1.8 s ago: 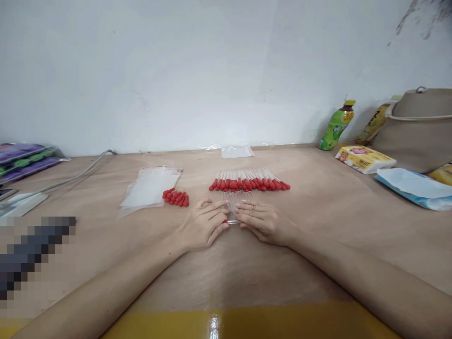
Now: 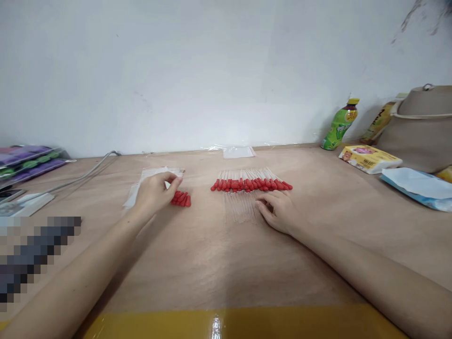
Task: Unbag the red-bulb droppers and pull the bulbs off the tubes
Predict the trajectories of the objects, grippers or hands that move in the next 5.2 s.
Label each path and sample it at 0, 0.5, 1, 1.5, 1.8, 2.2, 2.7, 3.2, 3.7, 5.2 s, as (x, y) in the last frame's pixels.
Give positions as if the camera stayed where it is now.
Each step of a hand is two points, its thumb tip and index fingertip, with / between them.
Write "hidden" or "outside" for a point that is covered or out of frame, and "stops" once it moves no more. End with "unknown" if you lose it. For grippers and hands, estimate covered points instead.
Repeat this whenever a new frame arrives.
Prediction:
red rubber bulb: (218, 184) (216, 183) (210, 178) (227, 211) (228, 211) (229, 215) (230, 219) (230, 222) (175, 170) hidden
clear glass dropper tube: hidden (221, 175) (222, 166) (243, 212) (243, 212) (241, 216) (240, 218) (242, 221) (257, 196) hidden
left hand: (181, 180)/(179, 182) (217, 181)/(218, 180) (207, 183)/(207, 178) (218, 216)/(223, 213) (222, 216)/(228, 208) (231, 220)/(235, 213) (231, 222)/(235, 218) (229, 224)/(234, 221) (177, 174)/(179, 171) (211, 185)/(210, 187)
right hand: (259, 202)/(258, 203) (263, 200)/(256, 199) (265, 197)/(259, 192) (246, 218)/(239, 203) (245, 214)/(240, 213) (241, 220)/(233, 210) (244, 223)/(235, 219) (248, 224)/(239, 220) (264, 200)/(258, 195) (266, 198)/(259, 194)

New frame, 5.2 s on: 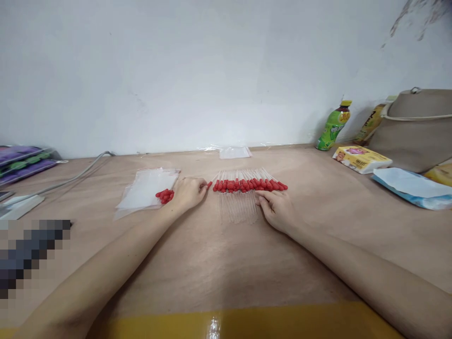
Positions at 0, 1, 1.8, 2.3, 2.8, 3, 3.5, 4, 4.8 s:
red rubber bulb: (209, 186) (219, 211) (224, 218) (225, 223) (192, 188) (164, 173) (161, 187) stops
clear glass dropper tube: (215, 176) (236, 210) (236, 217) (235, 223) (236, 196) (236, 194) (233, 206) hidden hidden
left hand: (206, 186)/(206, 188) (212, 216)/(217, 211) (226, 221)/(230, 215) (227, 226)/(229, 225) (191, 192)/(196, 188) (166, 178)/(169, 171) (164, 185)/(158, 186) (162, 181)/(161, 183) (214, 179)/(212, 186)
right hand: (262, 198)/(254, 194) (244, 216)/(239, 198) (235, 223)/(228, 213) (237, 227)/(230, 224) (246, 202)/(240, 195) (243, 200)/(238, 197) (234, 213)/(233, 205) (234, 214)/(233, 204) (251, 200)/(248, 202)

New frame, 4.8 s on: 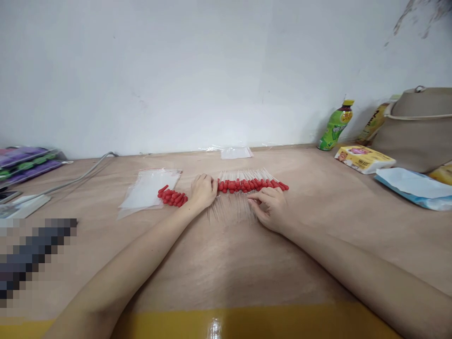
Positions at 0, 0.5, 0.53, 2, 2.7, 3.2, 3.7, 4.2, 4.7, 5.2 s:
red rubber bulb: (216, 186) (209, 204) (210, 208) (221, 223) (197, 197) (167, 186) hidden hidden hidden hidden
clear glass dropper tube: (221, 176) (227, 193) (230, 198) (232, 223) (234, 199) (236, 202) hidden hidden hidden hidden
left hand: (216, 179)/(214, 186) (201, 205)/(204, 207) (202, 208)/(205, 209) (220, 225)/(225, 224) (195, 201)/(200, 196) (166, 184)/(162, 178) (217, 220)/(217, 205) (224, 220)/(223, 197) (215, 188)/(215, 189) (208, 186)/(208, 187)
right hand: (252, 200)/(249, 201) (247, 207)/(245, 189) (245, 210)/(244, 190) (235, 225)/(228, 223) (243, 205)/(237, 198) (242, 206)/(242, 212) (230, 222)/(232, 214) (243, 202)/(243, 203) (251, 199)/(251, 202) (253, 199)/(250, 199)

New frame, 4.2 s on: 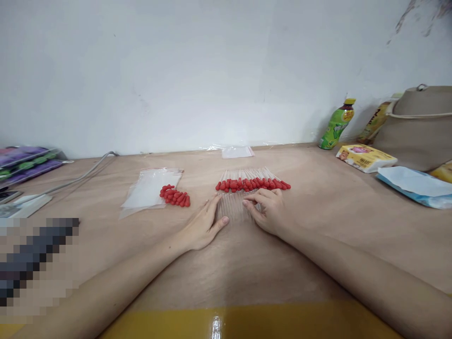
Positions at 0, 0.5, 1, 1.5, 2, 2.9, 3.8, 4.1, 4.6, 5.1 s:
red rubber bulb: (218, 186) (218, 185) (212, 180) (220, 212) (225, 217) (223, 226) (148, 178) (162, 185) stops
clear glass dropper tube: hidden (222, 176) (219, 167) (238, 212) (237, 217) (235, 226) (243, 194) (241, 197) hidden hidden
left hand: (226, 219)/(224, 196) (217, 187)/(216, 188) (209, 185)/(210, 187) (209, 218)/(216, 213) (225, 222)/(230, 212) (225, 226)/(228, 225) (156, 177)/(157, 171) (164, 181)/(164, 181) (209, 204)/(212, 191) (224, 222)/(223, 197)
right hand: (245, 201)/(245, 202) (253, 197)/(252, 201) (255, 197)/(252, 198) (240, 216)/(234, 204) (236, 220)/(229, 213) (240, 228)/(231, 223) (249, 199)/(245, 197) (246, 201)/(244, 202) (240, 209)/(238, 205) (233, 220)/(234, 209)

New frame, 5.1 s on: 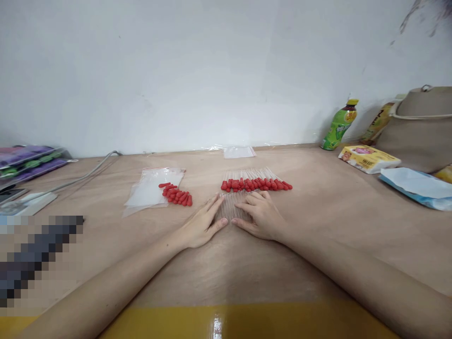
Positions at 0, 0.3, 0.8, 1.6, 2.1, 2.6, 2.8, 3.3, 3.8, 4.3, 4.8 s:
red rubber bulb: (224, 186) (224, 186) (223, 184) (222, 214) (227, 219) (227, 222) (227, 224) (217, 222) (166, 173) (164, 185) hidden
clear glass dropper tube: hidden hidden (226, 175) (241, 215) (239, 219) (238, 223) (238, 224) (240, 221) (243, 201) (242, 195) hidden
left hand: (226, 221)/(225, 197) (221, 209)/(221, 192) (226, 187)/(224, 186) (212, 218)/(218, 215) (229, 224)/(233, 214) (228, 224)/(232, 223) (228, 226)/(231, 225) (218, 223)/(222, 224) (166, 175)/(164, 170) (174, 178)/(174, 179) (236, 230)/(228, 194)
right hand: (234, 220)/(236, 209) (247, 207)/(246, 207) (251, 206)/(249, 207) (242, 221)/(235, 204) (239, 222)/(233, 215) (240, 227)/(233, 221) (242, 228)/(235, 222) (250, 224)/(242, 218) (253, 209)/(244, 200) (255, 205)/(245, 195) (244, 204)/(240, 203)

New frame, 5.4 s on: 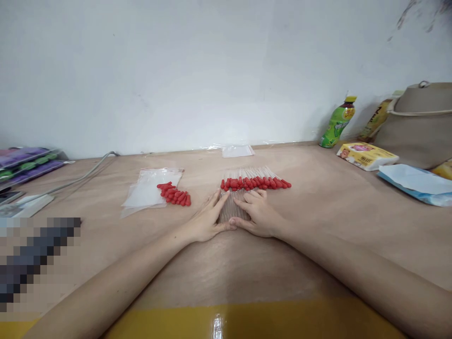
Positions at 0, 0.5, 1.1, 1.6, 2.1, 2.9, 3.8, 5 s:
red rubber bulb: (222, 185) (222, 185) (217, 174) (217, 217) (224, 222) (224, 227) (165, 181) hidden
clear glass dropper tube: hidden hidden (219, 164) (236, 219) (236, 221) (236, 226) (263, 191) (261, 201)
left hand: (236, 226)/(228, 192) (220, 186)/(216, 184) (218, 175)/(215, 183) (212, 221)/(212, 220) (229, 226)/(232, 215) (226, 228)/(230, 226) (166, 181)/(165, 178) (225, 193)/(224, 191)
right hand: (230, 220)/(233, 204) (246, 212)/(244, 208) (249, 209)/(246, 206) (240, 222)/(232, 207) (237, 222)/(229, 215) (241, 229)/(233, 224) (270, 197)/(263, 193) (264, 201)/(267, 207)

